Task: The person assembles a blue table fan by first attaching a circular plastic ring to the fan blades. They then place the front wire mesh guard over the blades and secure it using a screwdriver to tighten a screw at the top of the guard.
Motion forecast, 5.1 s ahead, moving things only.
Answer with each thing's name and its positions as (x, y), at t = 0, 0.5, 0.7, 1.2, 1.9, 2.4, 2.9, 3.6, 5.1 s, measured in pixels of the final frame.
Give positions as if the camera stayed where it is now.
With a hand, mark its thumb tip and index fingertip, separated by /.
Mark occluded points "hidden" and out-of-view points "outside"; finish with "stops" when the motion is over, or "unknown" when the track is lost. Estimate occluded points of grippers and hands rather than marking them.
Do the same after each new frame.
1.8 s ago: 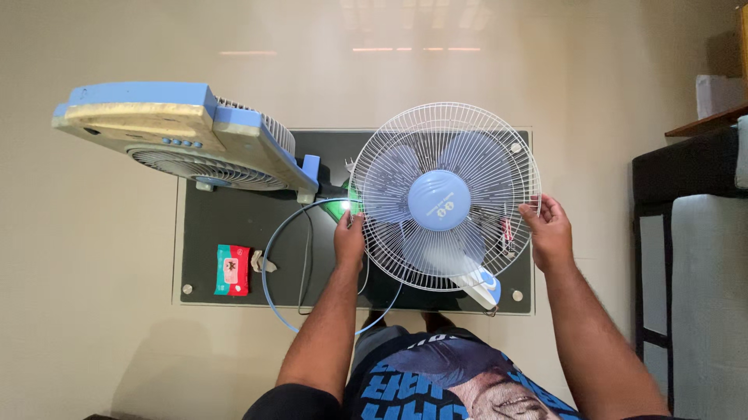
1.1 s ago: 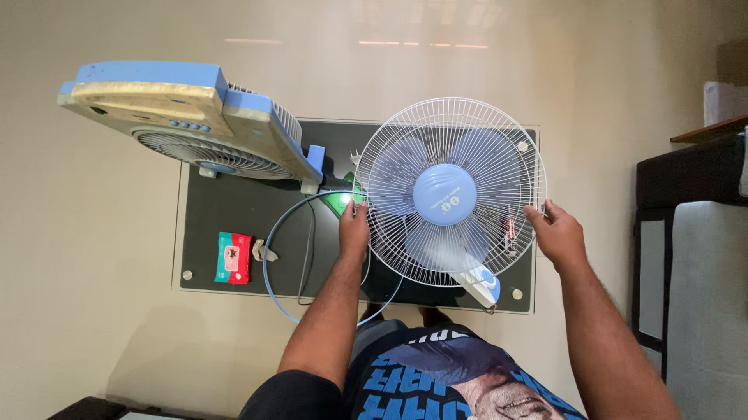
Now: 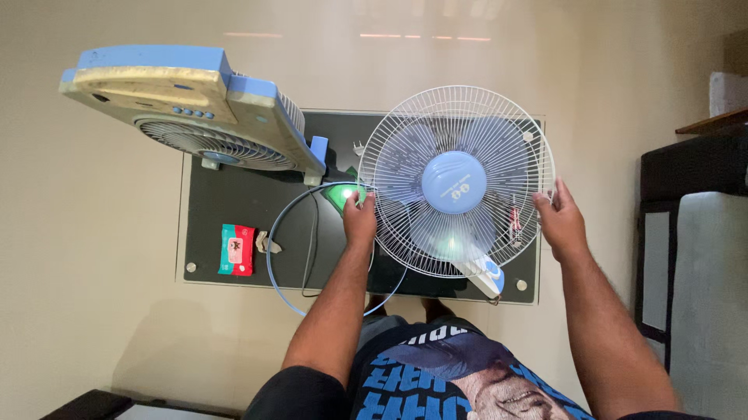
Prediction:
thin blue plastic ring: (339, 252) (339, 252) (339, 252) (339, 252) (339, 252) (339, 252) (339, 252) (344, 258) (287, 331)
left hand: (370, 193)/(358, 191) (366, 192)/(355, 187) (365, 191)/(355, 187) (364, 193)/(354, 187) (361, 190)/(354, 186) (359, 191)/(351, 187) (333, 221)/(324, 220) (314, 214)/(305, 202) (370, 194)/(351, 197)
right hand: (535, 193)/(554, 178) (536, 197)/(549, 184) (536, 195)/(549, 183) (534, 194)/(548, 181) (536, 194)/(549, 179) (535, 192)/(559, 177) (539, 207)/(572, 185) (400, 282)/(415, 258) (378, 325)/(379, 313)

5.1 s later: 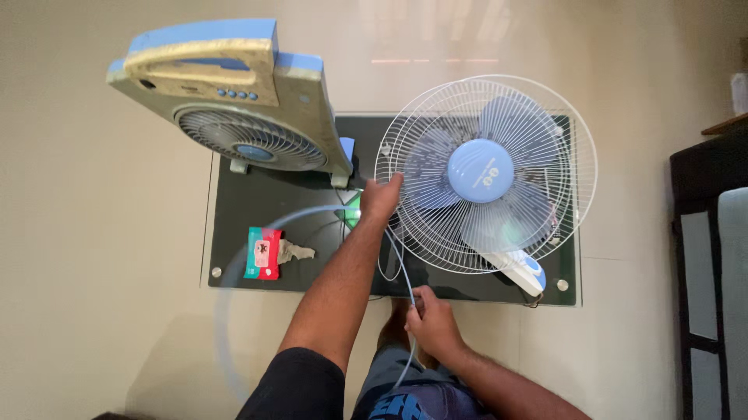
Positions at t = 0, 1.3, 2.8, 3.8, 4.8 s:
thin blue plastic ring: (318, 309) (482, 165) (486, 158) (484, 164) (484, 167)
left hand: (401, 174)/(380, 181) (390, 150)/(391, 155) (382, 158)/(383, 161) (381, 164)/(381, 165) (382, 165)/(383, 164)
right hand: (411, 307)/(411, 295) (587, 174)/(591, 168) (592, 156)/(594, 152) (589, 164)/(587, 157) (585, 171)/(583, 163)

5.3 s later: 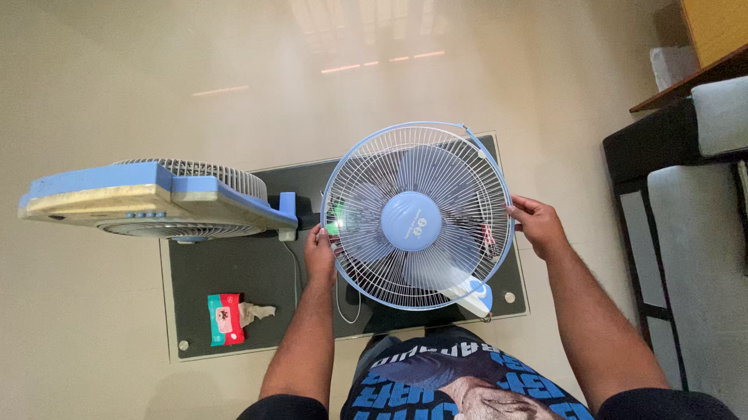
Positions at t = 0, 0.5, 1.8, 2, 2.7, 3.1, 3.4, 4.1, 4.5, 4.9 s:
white wire front fan guard with blue center cap: (410, 222) (410, 222) (416, 217) (418, 215) (417, 217) (420, 216) (419, 214) (410, 213) (415, 207) (421, 201)
left hand: (322, 234)/(325, 228) (323, 234)/(325, 227) (343, 263)/(339, 244) (344, 261)/(338, 243) (334, 250)/(338, 243) (331, 242)/(338, 242) (332, 243)/(338, 238) (323, 227)/(327, 224) (325, 216)/(332, 225) (328, 204)/(336, 216)
right hand: (508, 207)/(506, 196) (510, 213)/(509, 201) (498, 262)/(518, 225) (493, 275)/(520, 232) (496, 271)/(512, 241) (499, 272)/(510, 246) (496, 272)/(508, 246) (492, 265)/(501, 247) (509, 214)/(508, 204) (496, 141)/(491, 134)

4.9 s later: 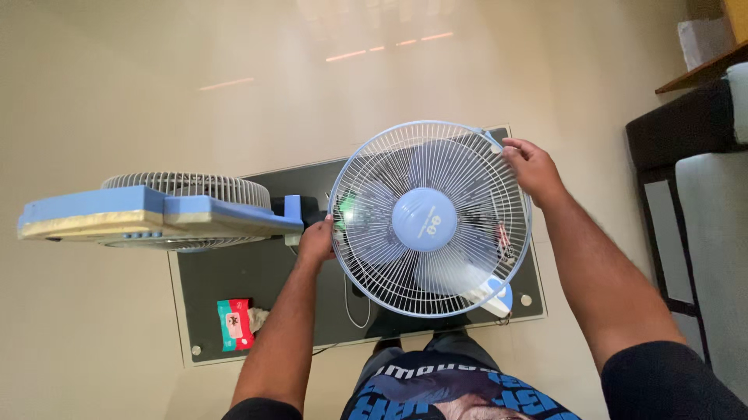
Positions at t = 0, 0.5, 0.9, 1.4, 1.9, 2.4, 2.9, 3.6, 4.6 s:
white wire front fan guard with blue center cap: (424, 219) (422, 216) (423, 224) (419, 220) (420, 221) (421, 224) (416, 231) (413, 233) (423, 225)
left hand: (330, 216)/(338, 227) (333, 182)/(338, 180) (343, 166)/(342, 179) (380, 128)/(382, 123) (388, 119)/(382, 131) (402, 121)/(380, 135) (407, 122)/(399, 132) (380, 134)/(382, 134) (356, 147)/(355, 155)
right hand: (507, 151)/(502, 142) (505, 147)/(499, 142) (504, 147)/(499, 141) (503, 147)/(498, 142) (503, 147)/(497, 142) (501, 146)/(495, 144) (495, 146)/(488, 141) (494, 148)/(490, 142) (456, 121)/(456, 111)

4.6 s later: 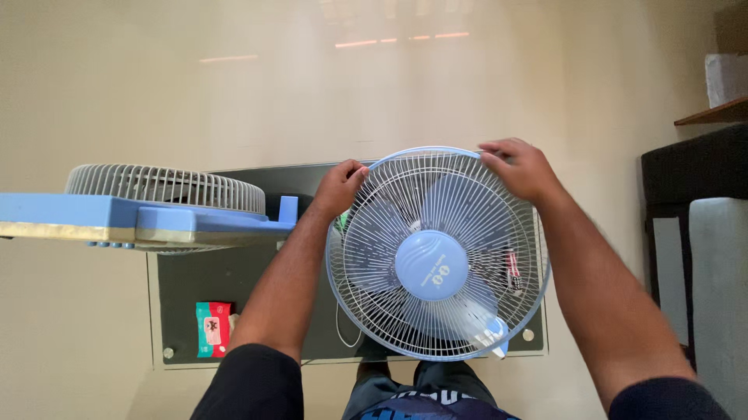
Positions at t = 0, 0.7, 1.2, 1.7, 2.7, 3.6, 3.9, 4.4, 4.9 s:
left hand: (367, 169)/(365, 177) (372, 164)/(370, 171) (370, 165)/(370, 166) (333, 228)/(336, 218) (329, 232)/(336, 224) (342, 291)/(332, 262) (348, 296)/(344, 274) (354, 308)/(345, 280) (357, 315)/(347, 283)
right hand: (482, 158)/(482, 146) (456, 140)/(454, 141) (455, 141)/(453, 139) (452, 141)/(450, 138) (451, 142)/(450, 142) (534, 200)/(532, 179) (547, 274)/(549, 250) (522, 323)/(531, 296) (508, 330)/(524, 302)

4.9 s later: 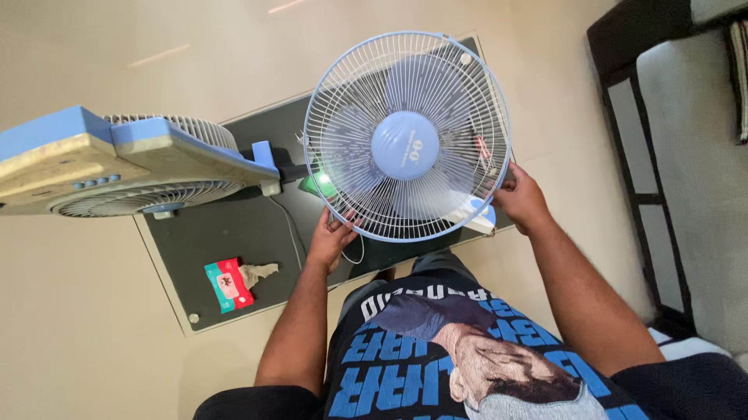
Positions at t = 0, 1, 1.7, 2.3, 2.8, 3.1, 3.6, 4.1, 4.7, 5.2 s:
white wire front fan guard with blue center cap: (404, 146) (393, 153) (353, 181) (334, 185) (335, 176) (333, 164) (333, 169) (327, 180) (334, 182) (343, 187)
thin blue plastic ring: (408, 136) (401, 140) (378, 158) (364, 162) (358, 156) (361, 152) (358, 155) (348, 163) (351, 167) (361, 169)
blue and white table fan body with blades: (416, 160) (412, 162) (401, 171) (397, 176) (391, 171) (392, 167) (391, 169) (385, 173) (396, 168) (407, 164)
red-handled screwdriver: (483, 147) (483, 147) (483, 147) (483, 147) (483, 147) (479, 134) (450, 102) (411, 93) (457, 59) (468, 129)
left hand: (349, 225)/(332, 203) (315, 181)/(307, 182) (305, 200)/(317, 199) (305, 189)/(313, 189) (335, 109)/(319, 92) (357, 72)/(341, 59) (351, 73)/(342, 64) (351, 85)/(342, 68) (310, 191)/(291, 187) (304, 223)/(308, 227)
right hand: (489, 188)/(497, 162) (494, 94)/(492, 82) (444, 108)/(441, 94) (412, 121)/(410, 102) (476, 145)/(495, 122) (474, 160)/(488, 141) (473, 127)/(465, 121) (419, 119)/(430, 101) (451, 92)/(460, 100) (460, 148)/(477, 143)

